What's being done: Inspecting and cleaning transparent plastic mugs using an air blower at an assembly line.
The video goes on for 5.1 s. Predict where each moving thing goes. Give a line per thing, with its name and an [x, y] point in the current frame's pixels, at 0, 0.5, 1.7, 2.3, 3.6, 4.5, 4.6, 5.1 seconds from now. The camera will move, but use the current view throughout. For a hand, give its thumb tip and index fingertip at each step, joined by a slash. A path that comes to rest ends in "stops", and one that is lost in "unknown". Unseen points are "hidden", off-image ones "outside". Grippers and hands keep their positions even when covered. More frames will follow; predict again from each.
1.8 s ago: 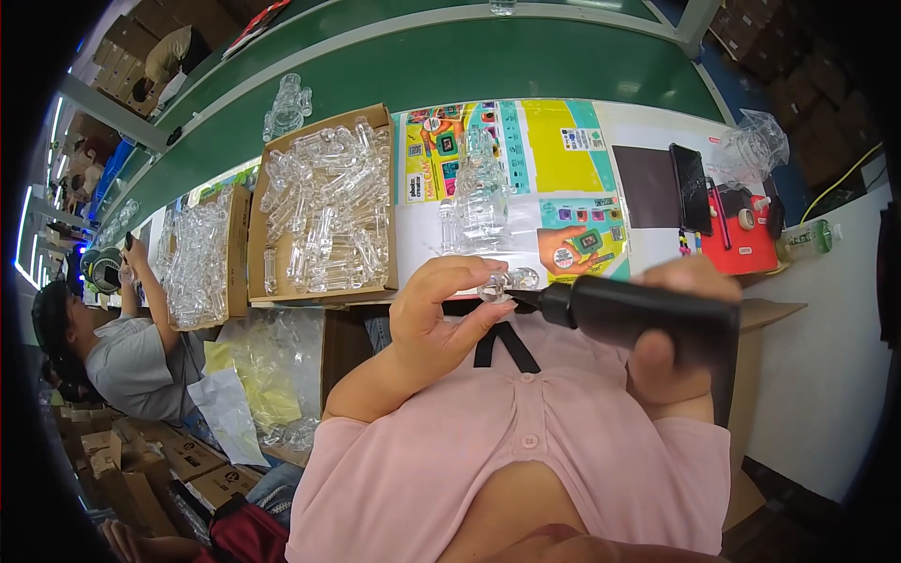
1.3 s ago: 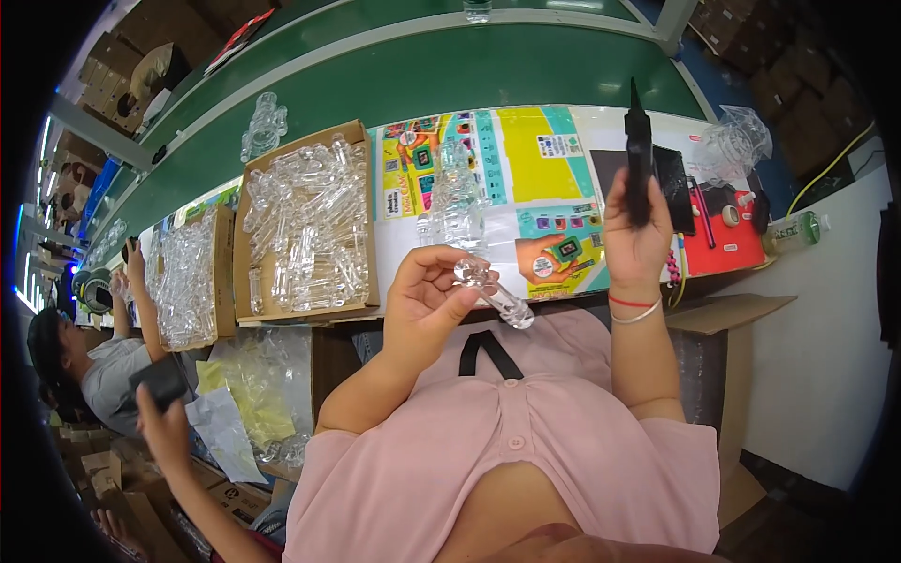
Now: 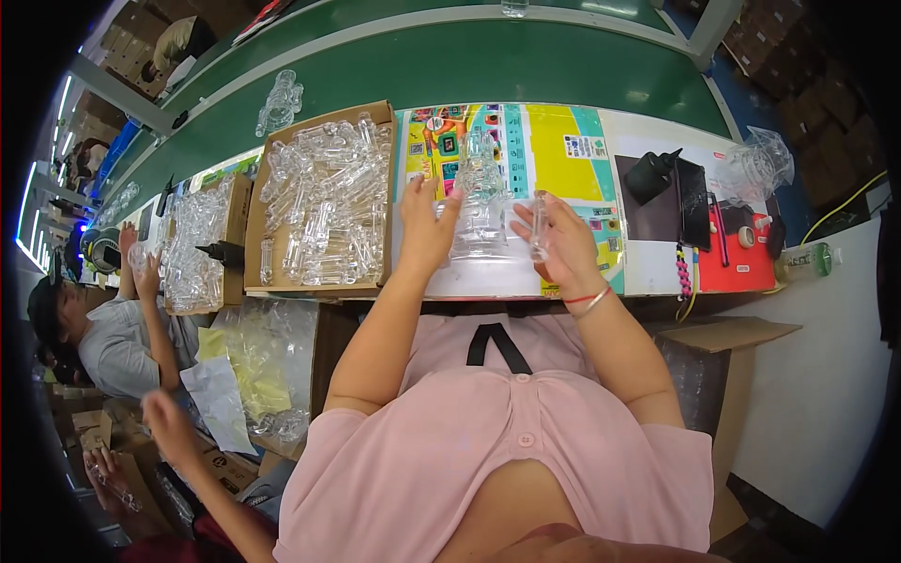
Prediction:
small clear plastic handle piece: [539, 227] [553, 267] hidden hidden hidden hidden hidden hidden
clear plastic mug with side pieces: [480, 197] [480, 222] [540, 392] [547, 346] [533, 426] [454, 49] [445, 51] [457, 59]
large cardboard box with flaps: [711, 380] [711, 380] [711, 380] [711, 380] [711, 380] [711, 380] [711, 380] [704, 412]
left hand: [460, 201]/[442, 184] [486, 307]/[429, 211] [517, 419]/[539, 348] [530, 378]/[535, 309] [492, 414]/[540, 370] [430, 41]/[434, 46] [430, 46]/[430, 48] [432, 55]/[418, 39]
right hand: [552, 199]/[538, 194] [580, 257]/[561, 221] [570, 382]/[558, 344] [559, 317]/[526, 306] [569, 444]/[519, 389] [668, 420]/[678, 410] [660, 440]/[668, 436] [742, 445]/[749, 449]

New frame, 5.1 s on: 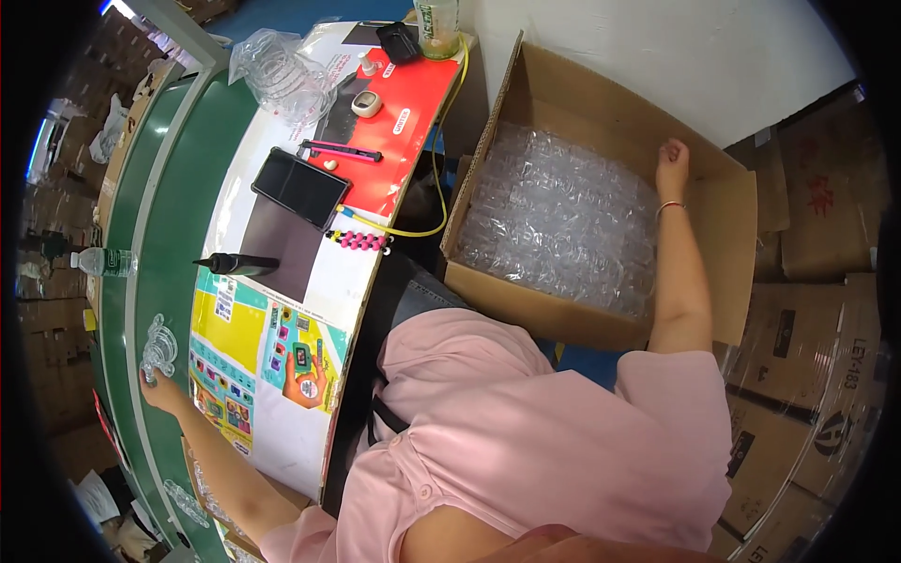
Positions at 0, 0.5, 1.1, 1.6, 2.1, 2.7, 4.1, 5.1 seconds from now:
clear plastic mug with side pieces: [159, 348] [159, 374] stops
plastic sleeve of clear mugs: hidden hidden hidden hidden [577, 215] [480, 278] hidden [140, 483]
left hand: [154, 371]/[142, 374] [330, 396]/[336, 381] [400, 418]/[409, 392] [404, 397]/[412, 369] [522, 329]/[498, 259] [487, 329]/[448, 280] unknown
right hand: [657, 147]/[667, 138] [648, 190]/[653, 189] [650, 189]/[652, 194] [663, 187]/[653, 187] [636, 253]/[631, 212] [500, 135]/[500, 129] [230, 388]/[213, 376] [124, 444]/[61, 365]

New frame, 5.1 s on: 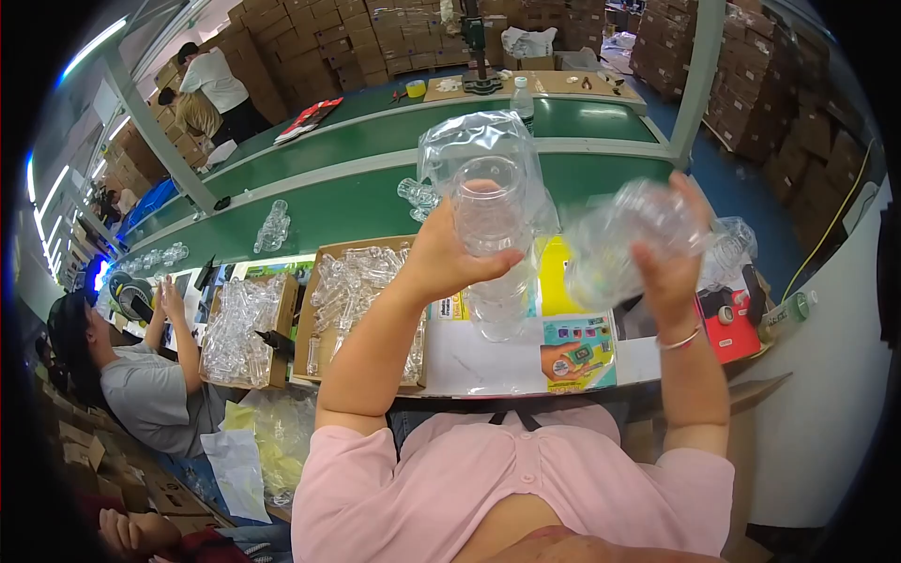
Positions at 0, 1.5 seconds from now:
clear plastic mug body: [629, 243] [589, 303]
left hand: [512, 260]/[492, 195] [502, 264]/[476, 186]
right hand: [629, 251]/[672, 188] [611, 304]/[608, 283]

